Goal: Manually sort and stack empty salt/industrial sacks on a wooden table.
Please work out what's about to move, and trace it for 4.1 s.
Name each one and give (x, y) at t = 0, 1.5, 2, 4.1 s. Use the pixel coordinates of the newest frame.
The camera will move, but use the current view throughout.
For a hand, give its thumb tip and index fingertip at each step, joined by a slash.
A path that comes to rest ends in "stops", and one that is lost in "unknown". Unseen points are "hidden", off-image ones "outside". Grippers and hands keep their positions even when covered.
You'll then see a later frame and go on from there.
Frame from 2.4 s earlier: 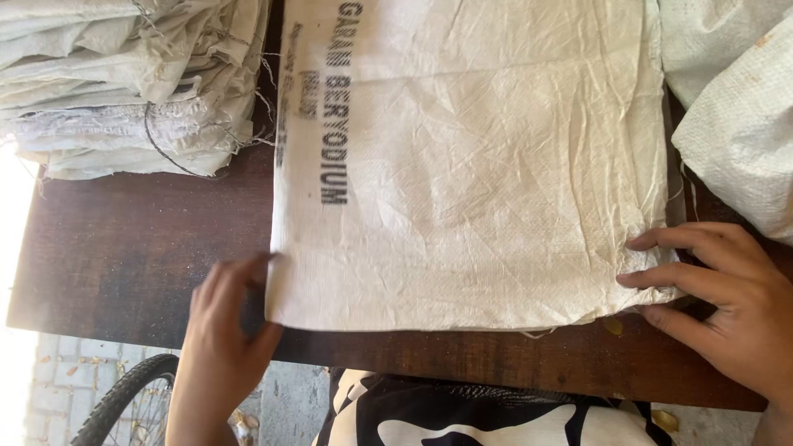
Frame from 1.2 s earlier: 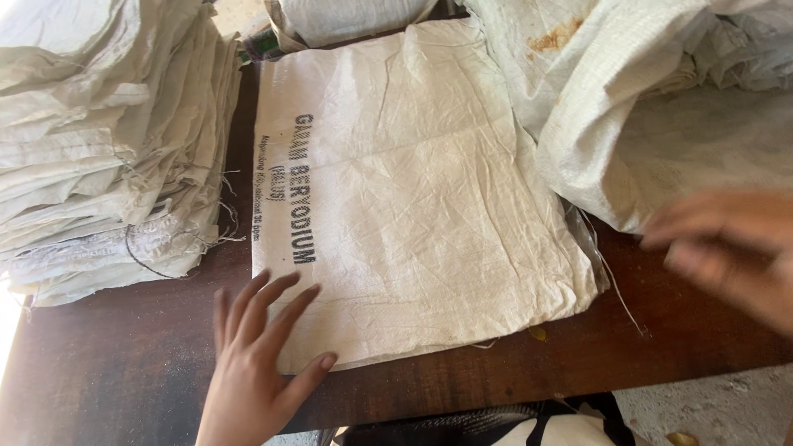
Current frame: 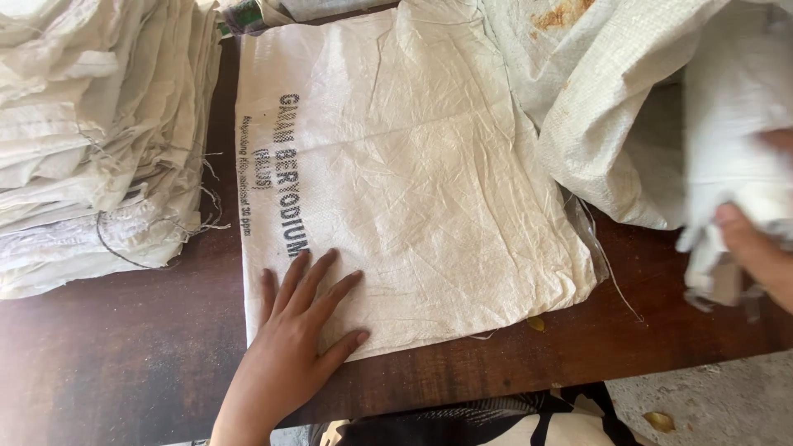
white industrial salt sack with blue print: (737, 161) (532, 187) (441, 222) (386, 187)
left hand: (367, 335)/(358, 272) (361, 332)/(330, 239) (327, 259)/(286, 178) (308, 335)/(301, 291)
right hand: (740, 222)/(740, 210) (588, 206)/(577, 131) (419, 142)/(403, 82) (437, 84)/(437, 69)

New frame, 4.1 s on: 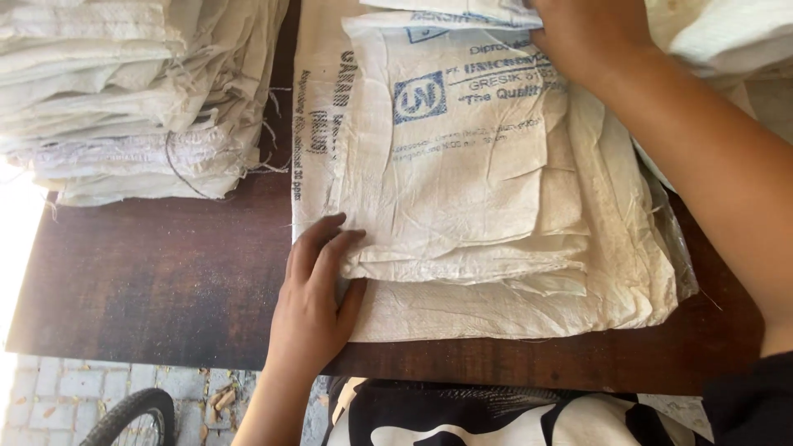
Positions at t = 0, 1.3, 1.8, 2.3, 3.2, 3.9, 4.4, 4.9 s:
white industrial salt sack with blue print: (458, 142) (463, 153) (464, 140) (466, 125) (470, 52) (473, 189) (492, 177) (493, 179)
left hand: (357, 282)/(358, 237) (375, 291)/(359, 238) (348, 284)/(339, 217) (352, 63)/outside outside (319, 282)/(353, 248) (171, 297)/(276, 242) (342, 93)/(334, 77)
right hand: (531, 36)/(534, 17) (455, 44)/(445, 5) unknown

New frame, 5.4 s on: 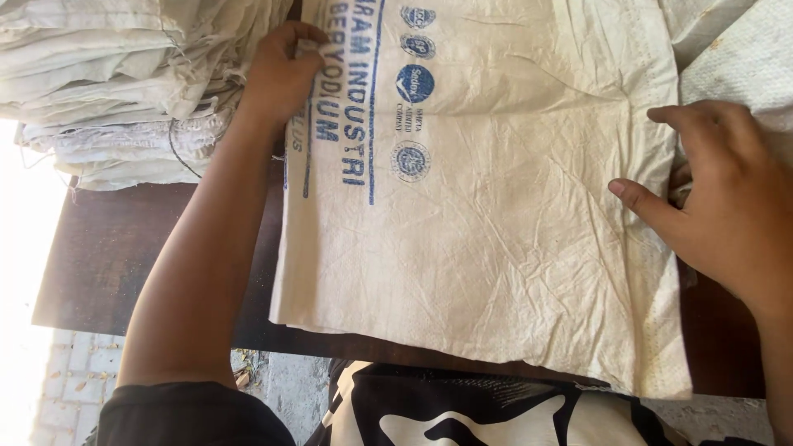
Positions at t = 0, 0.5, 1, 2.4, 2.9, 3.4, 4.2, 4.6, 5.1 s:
white salt sack with black lettering and gear logo: (276, 304) (276, 304) hidden (442, 255) (470, 77) (477, 66) (482, 90) (464, 91) (462, 99)
white industrial salt sack with blue print: (483, 167) (474, 166) (484, 168) (460, 136) hidden hidden hidden hidden hidden
left hand: (318, 63)/(321, 44) (328, 113)/(315, 74) (307, 213)/(309, 183) (245, 271)/(289, 205) (305, 200)/(300, 188) (283, 152)/(299, 146) (336, 159)/(349, 149) (334, 202)/(286, 139) (317, 193)/(294, 139)
right hand: (617, 189)/(664, 115) (611, 206)/(659, 151) (607, 206)/(636, 137) (551, 274)/(514, 244) unknown

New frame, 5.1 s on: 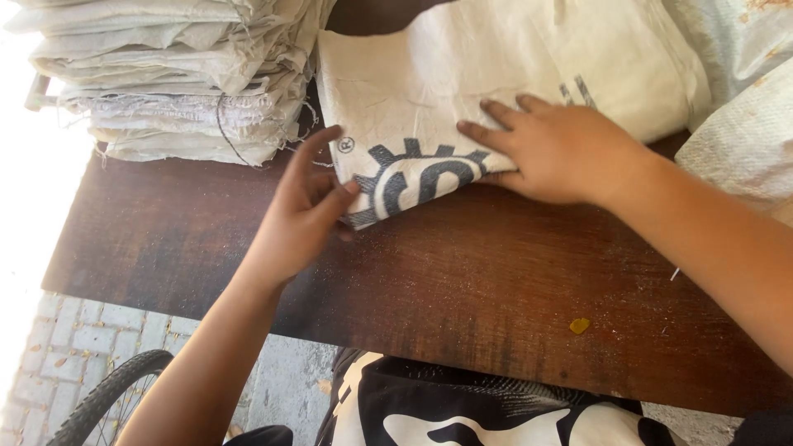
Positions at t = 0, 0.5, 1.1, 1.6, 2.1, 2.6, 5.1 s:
white salt sack with black lettering and gear logo: (508, 105) (513, 139) (496, 83) (522, 136) (503, 85) (501, 86) hidden
left hand: (353, 187)/(334, 132) (344, 188)/(309, 138) (187, 58)/(278, 10) (435, 97)/(435, 72) (416, 77)/(360, 35) (430, 126)/(391, 62) outside
right hand: (478, 186)/(460, 127) (493, 230)/(476, 168) (562, 83)/(587, 14) (570, 171)/(622, 115) (587, 116)/(640, 30) (590, 108)/(647, 30) (432, 180)/(415, 170)

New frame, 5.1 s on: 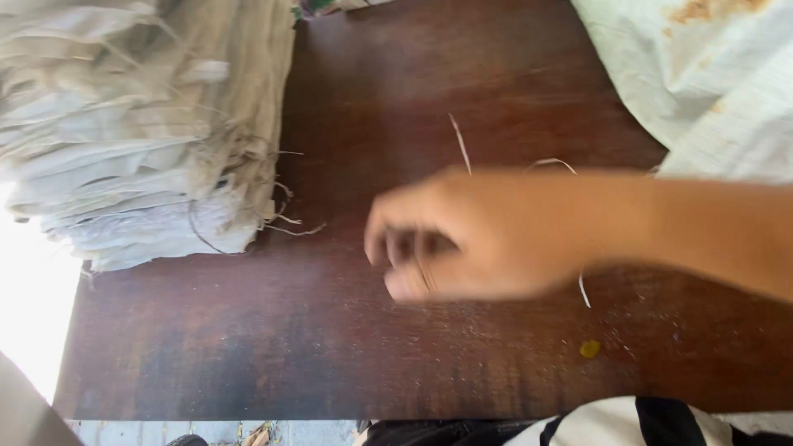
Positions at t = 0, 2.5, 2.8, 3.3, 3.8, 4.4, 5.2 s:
white salt sack with black lettering and gear logo: hidden hidden outside outside outside outside (441, 227)
large rust-stained white storage sack: (700, 81) outside outside outside outside outside outside
left hand: (101, 175)/(117, 140) (671, 162)/(691, 27) (687, 169)/(688, 48) (768, 131)/(719, 30) (729, 162)/(698, 47) (723, 214)/(738, 80) (311, 147)/(359, 122)

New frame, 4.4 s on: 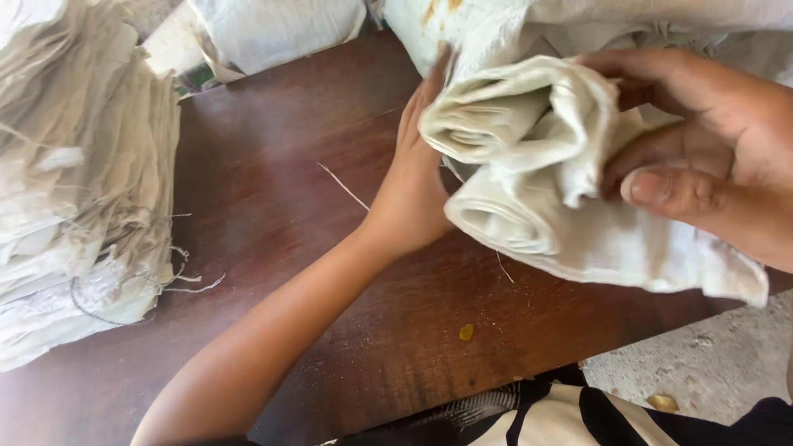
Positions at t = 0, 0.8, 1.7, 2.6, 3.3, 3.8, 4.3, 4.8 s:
white salt sack with black lettering and gear logo: (558, 167) (304, 244) (168, 170) (362, 202) (379, 188) (386, 191) (399, 193) (383, 196)
large rust-stained white storage sack: (570, 37) (530, 118) stops
left hand: (513, 187)/(474, 82) (162, 196)/(225, 164) (39, 313)/(5, 225) (397, 299)/(392, 240) (299, 252)/(322, 210) (281, 247)/(281, 194) (282, 240)/(246, 181) (270, 234)/(253, 208)
right hand: (615, 180)/(594, 65) (345, 284)/(326, 221) (340, 23)/(352, 52) (421, 245)/(388, 207) (447, 221)/(438, 178) (474, 201)/(468, 167) (486, 183)/(481, 153) (487, 183)/(472, 159)

